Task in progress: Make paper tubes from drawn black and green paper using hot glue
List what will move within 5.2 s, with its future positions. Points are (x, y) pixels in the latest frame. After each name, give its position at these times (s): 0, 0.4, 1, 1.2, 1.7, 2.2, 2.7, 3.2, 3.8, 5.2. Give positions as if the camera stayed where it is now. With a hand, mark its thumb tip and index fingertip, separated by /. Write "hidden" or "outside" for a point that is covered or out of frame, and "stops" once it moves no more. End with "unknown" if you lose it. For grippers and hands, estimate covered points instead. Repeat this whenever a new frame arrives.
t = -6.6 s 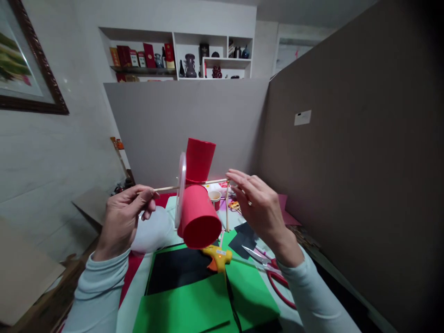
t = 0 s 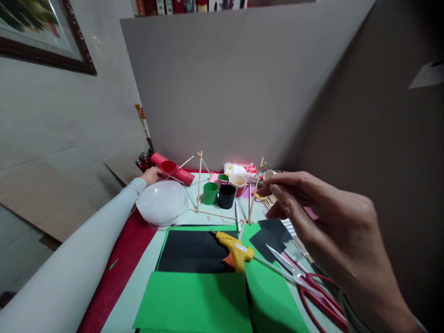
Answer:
green paper strip: (193, 298) (193, 298) (193, 298) (193, 298) (193, 298) (193, 298) (193, 298) (193, 298) (193, 298) (197, 309)
right hand: (270, 189)/(263, 189) (282, 194)/(276, 197) (273, 224)/(265, 226) (273, 246)/(267, 246) (267, 269)/(263, 273) (246, 302)/(241, 291) (263, 300)/(253, 293) (262, 291)/(253, 284) (237, 317)/(242, 332) (261, 271)/(255, 257)

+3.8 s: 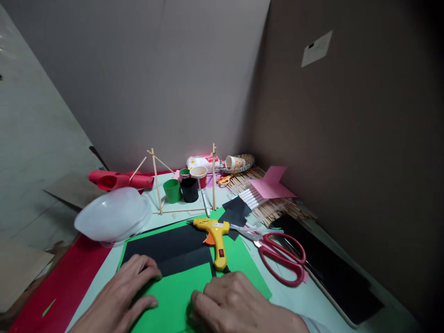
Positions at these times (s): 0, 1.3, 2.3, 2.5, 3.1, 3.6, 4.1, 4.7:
green paper strip: (173, 298) (160, 315) (162, 306) (159, 313) (173, 301) (161, 300) (179, 277) (178, 280)
left hand: (156, 294)/(160, 278) (151, 288)/(145, 288) unknown
right hand: (201, 304)/(205, 316) (214, 249)/(210, 238) (197, 271)/(215, 284) (202, 262)/(213, 276) (207, 243)/(215, 256) (210, 241)/(212, 242) (202, 266)/(192, 264) (193, 292)/(187, 300)

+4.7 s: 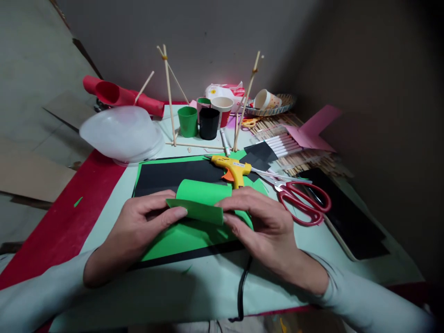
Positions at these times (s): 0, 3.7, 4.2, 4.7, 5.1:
green paper strip: (199, 202) (176, 219) stops
right hand: (221, 212)/(217, 217) (304, 191)/(310, 204) (296, 183)/(293, 190) (291, 175)/(284, 180) (282, 171)/(280, 174)

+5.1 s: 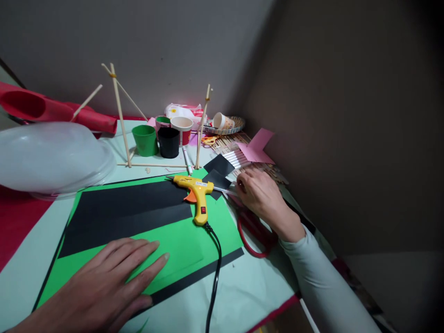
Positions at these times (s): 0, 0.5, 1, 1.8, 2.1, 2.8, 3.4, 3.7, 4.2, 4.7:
green paper strip: (125, 259) (125, 259) (125, 259) (125, 259) (125, 259) (138, 255) (134, 242) (129, 243) (121, 246) (101, 257)
yellow hot glue gun: (198, 190) (198, 190) (198, 190) (198, 189) (207, 184) (209, 180) stops
white pen with purple band: (236, 185) (235, 163) (220, 202) (229, 205) (234, 203) (235, 193) (189, 202) (180, 211) (176, 210) (134, 241)
left hand: (151, 287)/(168, 263) (149, 285)/(172, 261) (166, 326)/(184, 265) (144, 288)/(171, 261) (149, 291)/(173, 258) (146, 271)/(153, 221) (150, 219)/(157, 182) (135, 226)/(133, 209) (115, 233)/(87, 244) (109, 236)/(90, 246)
right hand: (240, 185)/(239, 188) (255, 169)/(247, 176) (229, 184)/(229, 187) (200, 226)/(197, 215) (221, 208)/(216, 206) (228, 176)/(206, 188) (172, 198)/(179, 199) (163, 203)/(167, 208) (156, 202)/(164, 210) (110, 239)/(124, 241)

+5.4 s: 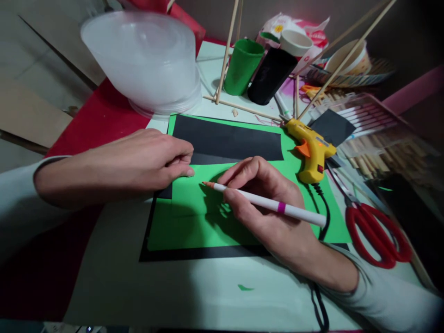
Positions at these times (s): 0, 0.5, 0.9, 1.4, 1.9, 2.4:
white pen with purple band: (264, 202) (259, 207) (256, 210) stops
right hand: (218, 189)/(234, 198) (214, 198)/(231, 199) (212, 205)/(226, 204) (214, 198)/(227, 208) (214, 200)/(225, 206) (213, 207)/(224, 206)

